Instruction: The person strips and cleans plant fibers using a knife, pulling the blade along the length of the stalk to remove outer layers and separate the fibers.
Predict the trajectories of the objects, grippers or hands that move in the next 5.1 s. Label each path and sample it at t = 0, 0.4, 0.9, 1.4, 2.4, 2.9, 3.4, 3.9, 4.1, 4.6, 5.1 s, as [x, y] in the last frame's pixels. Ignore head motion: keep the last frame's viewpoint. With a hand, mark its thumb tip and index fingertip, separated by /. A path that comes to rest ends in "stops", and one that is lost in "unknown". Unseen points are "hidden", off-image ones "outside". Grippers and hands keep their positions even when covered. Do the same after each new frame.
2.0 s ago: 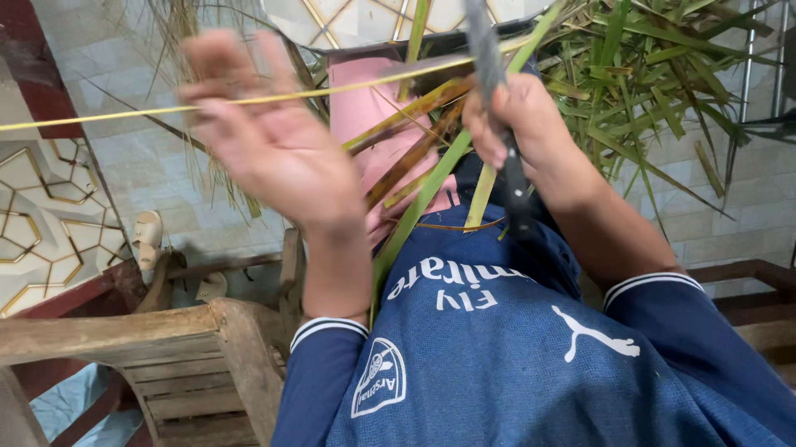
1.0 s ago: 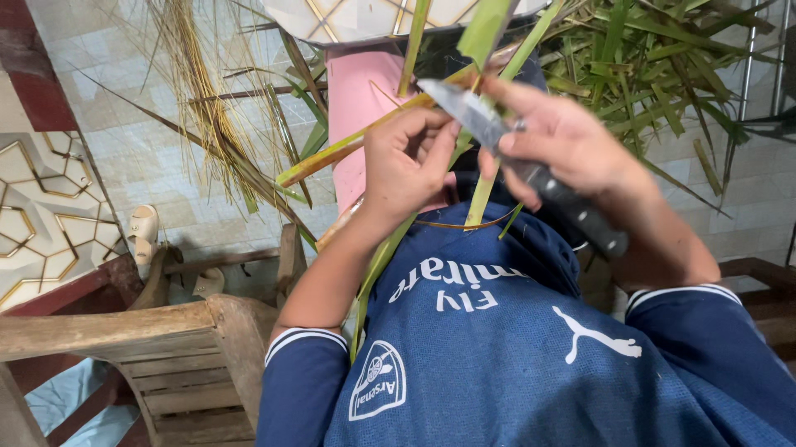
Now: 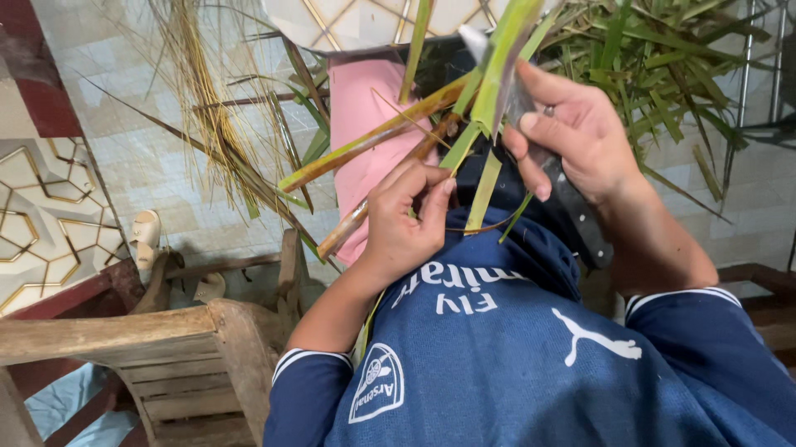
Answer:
black-handled knife: [537, 149] [562, 133] [539, 116] [546, 101] [503, 176] [506, 159] [526, 135] [575, 103] [616, 85] [517, 172] [587, 99]
thin yellow palm leaf midrib: [479, 134] [475, 145] [470, 143] [469, 142] [473, 130] [470, 136] [471, 141] [473, 145] [478, 148] [464, 146] [477, 146]
left hand: [449, 177]/[449, 185] [444, 189]/[449, 197] [455, 188]/[462, 191] [457, 179]/[459, 190] [466, 157]/[468, 152] [459, 165]/[469, 164] [451, 179]/[462, 178] [446, 189]/[459, 190] [446, 192]/[459, 194] [454, 169]/[469, 165] [454, 192]/[469, 192]
right hand: [521, 127]/[500, 69] [535, 94]/[520, 39] [525, 100]/[509, 40] [523, 49]/[506, 32] [496, 164]/[470, 123] [501, 144]/[465, 122] [519, 123]/[483, 86] [547, 74]/[527, 59] [603, 3]/[586, 43] [500, 154]/[461, 125] [562, 57]/[558, 66]

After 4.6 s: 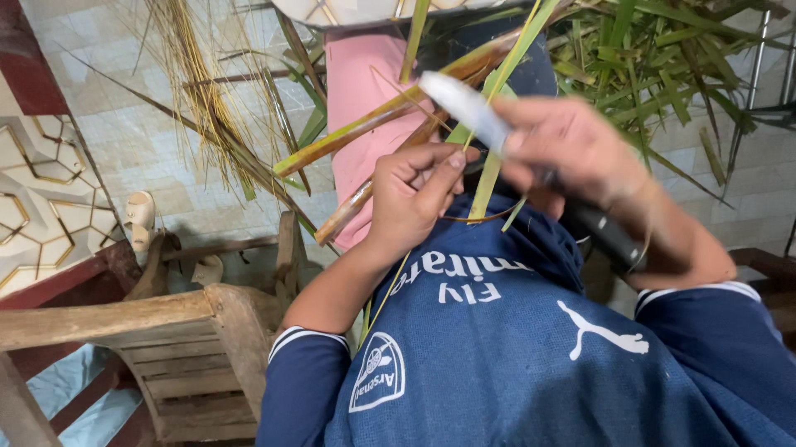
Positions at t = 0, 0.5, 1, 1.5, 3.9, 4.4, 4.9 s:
black-handled knife: [529, 164] [606, 86] [625, 73] [480, 143] [583, 83] stops
thin yellow palm leaf midrib: [473, 134] [485, 135] [504, 98] [316, 86] hidden hidden hidden
left hand: [461, 158]/[476, 154] [460, 183]/[475, 182] [440, 135]/[443, 135] [294, 71]/[274, 42] unknown
right hand: [511, 144]/[470, 112] [582, 38]/[577, 49] [591, 21]/outside [448, 163]/[479, 124] [567, 76]/[583, 53] [567, 68]/[581, 47] [562, 67]/[580, 57]

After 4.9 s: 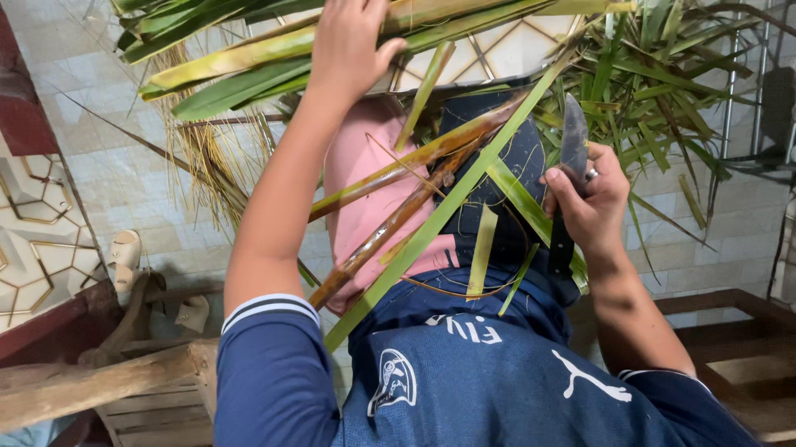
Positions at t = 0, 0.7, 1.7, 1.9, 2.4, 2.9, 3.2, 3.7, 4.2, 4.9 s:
black-handled knife: [570, 180] [524, 178] [750, 187] [640, 183] [518, 159] [495, 209] [489, 217] [488, 221] [490, 213] [489, 203]
bunch of green palm leaves: hidden [309, 72] [243, 120] stops
green-yellow palm leaf with brown end: hidden hidden [402, 72] [400, 87] [499, 131] [482, 121] [478, 126] [481, 132] [503, 132] [511, 131]
right hand: [551, 169]/[568, 161] [497, 198]/[510, 158] [707, 157]/[748, 120] [630, 159]/[611, 134] [506, 147]/[486, 107] [485, 199]/[458, 138] [476, 207]/[458, 152] [480, 198]/[454, 161] [484, 195]/[459, 172] [480, 186]/[465, 167]

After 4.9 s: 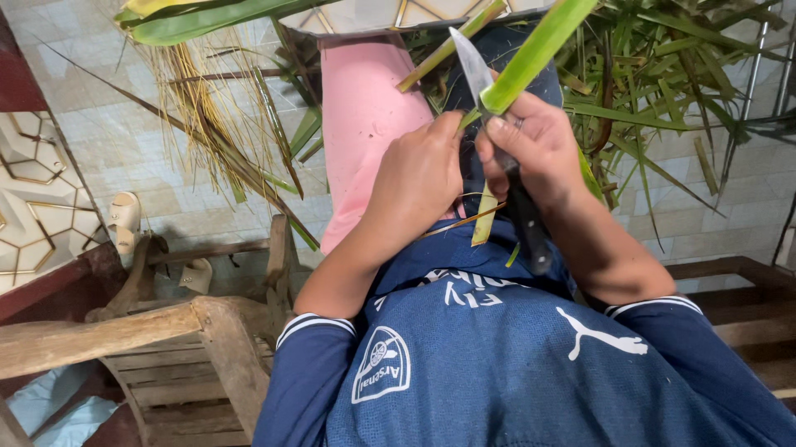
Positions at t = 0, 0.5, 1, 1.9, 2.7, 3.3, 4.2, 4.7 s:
black-handled knife: [500, 143] [534, 125] [549, 127] [512, 128] [533, 121] [526, 128] [507, 164] [514, 146]
green-yellow palm leaf with brown end: [529, 60] [536, 70] [541, 64] [529, 79] [519, 108] [503, 135] [497, 144] [491, 148]
left hand: [453, 138]/[462, 127] [443, 166]/[445, 153] [431, 179]/[432, 166] [477, 179]/[471, 118] [434, 167]/[447, 165] [460, 160]/[473, 161] [461, 155]/[467, 162] [463, 146]/[474, 145]
right hand: [491, 123]/[476, 104] [515, 100]/[505, 89] [533, 95]/[522, 90] [501, 119]/[494, 115] [521, 115]/[509, 115] [512, 121]/[505, 121] [500, 148]/[487, 154] [505, 135]/[487, 129]

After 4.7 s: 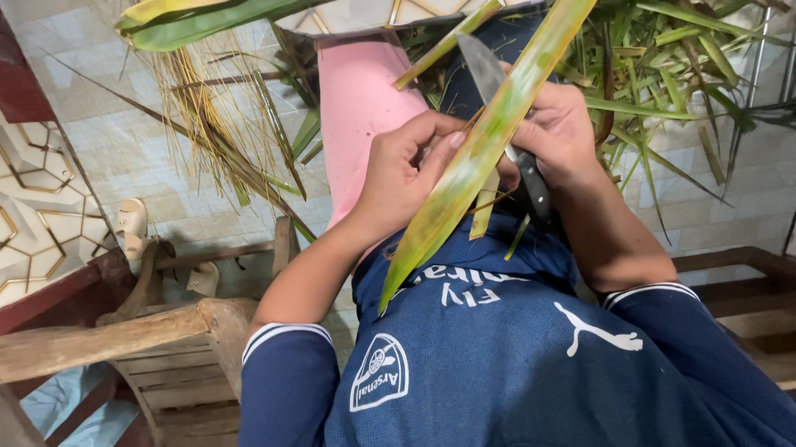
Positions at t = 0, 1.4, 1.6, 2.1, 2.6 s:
black-handled knife: [510, 137] [504, 130] [535, 104] [533, 110] [522, 121]
green-yellow palm leaf with brown end: [488, 139] [441, 149] [441, 146] [425, 143] [423, 144]
left hand: [459, 138]/[470, 137] [476, 179]/[475, 129] [431, 165]/[437, 160] [413, 135]/[413, 124] [454, 159]/[449, 114]
right hand: [501, 125]/[482, 120] [496, 125]/[476, 115] [522, 102]/[508, 93] [521, 103]/[502, 86] [513, 108]/[493, 86]

